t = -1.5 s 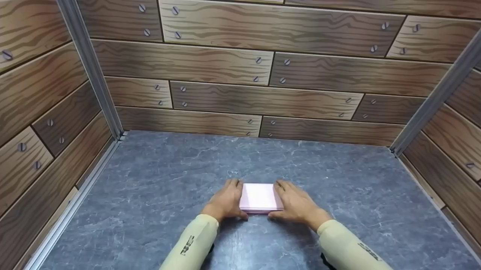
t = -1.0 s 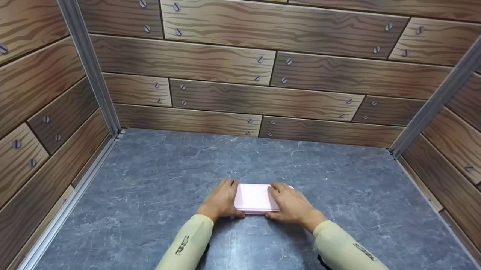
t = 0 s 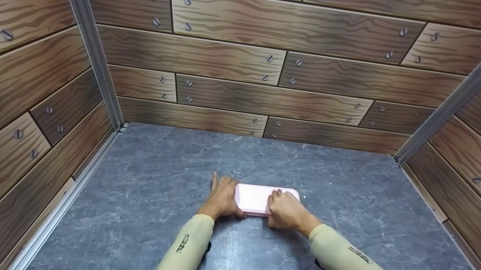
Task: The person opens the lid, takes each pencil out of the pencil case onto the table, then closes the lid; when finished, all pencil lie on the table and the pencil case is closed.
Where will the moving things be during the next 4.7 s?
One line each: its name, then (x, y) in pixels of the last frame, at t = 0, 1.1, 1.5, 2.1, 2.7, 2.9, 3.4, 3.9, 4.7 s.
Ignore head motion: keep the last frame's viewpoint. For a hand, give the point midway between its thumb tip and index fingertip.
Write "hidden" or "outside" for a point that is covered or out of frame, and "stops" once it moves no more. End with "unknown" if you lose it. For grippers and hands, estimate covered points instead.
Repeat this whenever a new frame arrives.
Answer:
pink pencil case: (265, 200) (265, 199) (266, 200) (265, 199) (266, 196) (266, 193) (267, 191) (266, 187) (268, 187)
right hand: (278, 209) (278, 209) (280, 211) (283, 207) (283, 181) (284, 174) (285, 170) (282, 172) (288, 180)

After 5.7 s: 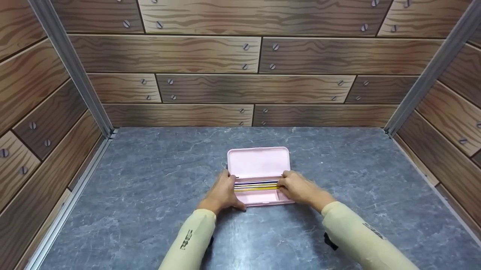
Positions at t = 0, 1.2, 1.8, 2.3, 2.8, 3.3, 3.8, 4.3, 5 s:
yellow pencil: (256, 189) (256, 189) (256, 189) (258, 188) (265, 181) (282, 176) (300, 170) (320, 166) (335, 180)
right hand: (284, 190) (285, 190) (286, 190) (288, 188) (298, 185) (310, 182) (327, 182) (341, 184) (352, 197)

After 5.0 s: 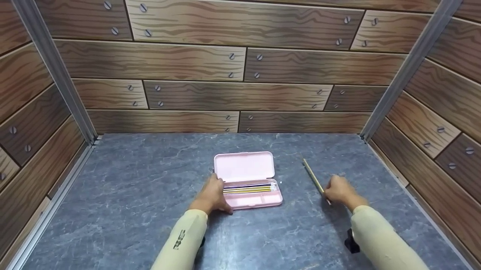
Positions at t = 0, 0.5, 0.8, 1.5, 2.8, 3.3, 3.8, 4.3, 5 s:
right hand: (332, 198) (330, 202) (330, 202) (325, 194) (268, 193) stops

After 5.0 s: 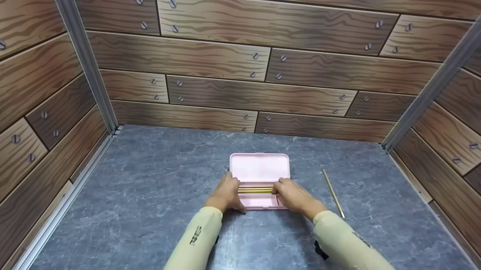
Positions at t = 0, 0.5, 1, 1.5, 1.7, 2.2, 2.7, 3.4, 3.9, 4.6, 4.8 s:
dark blue pencil: (259, 193) (259, 193) (259, 192) (258, 193) (259, 193) (264, 189) (283, 183) (317, 174) (338, 183) (341, 194) (341, 195)
right hand: (282, 195) (283, 195) (283, 195) (283, 194) (284, 194) (291, 191) (307, 188) (336, 190) (355, 202) (355, 209) (355, 210)

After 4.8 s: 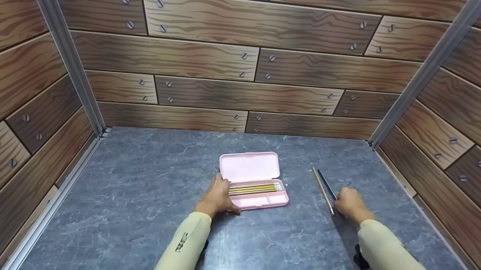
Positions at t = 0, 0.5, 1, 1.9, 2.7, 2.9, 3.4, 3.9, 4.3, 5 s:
right hand: (344, 206) (345, 208) (345, 209) (308, 191) (280, 194) (280, 194) (279, 191) stops

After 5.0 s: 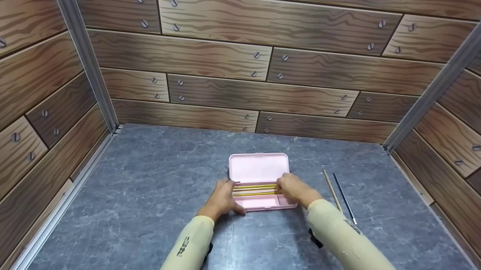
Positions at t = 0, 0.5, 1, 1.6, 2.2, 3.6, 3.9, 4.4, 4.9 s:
yellow pencil: (258, 187) (258, 188) (258, 189) (266, 184) (298, 177) (358, 192) (355, 196) stops
right hand: (287, 193) (287, 192) (286, 192) (295, 189) (324, 191) (377, 218) (374, 218) (372, 218) (368, 219)

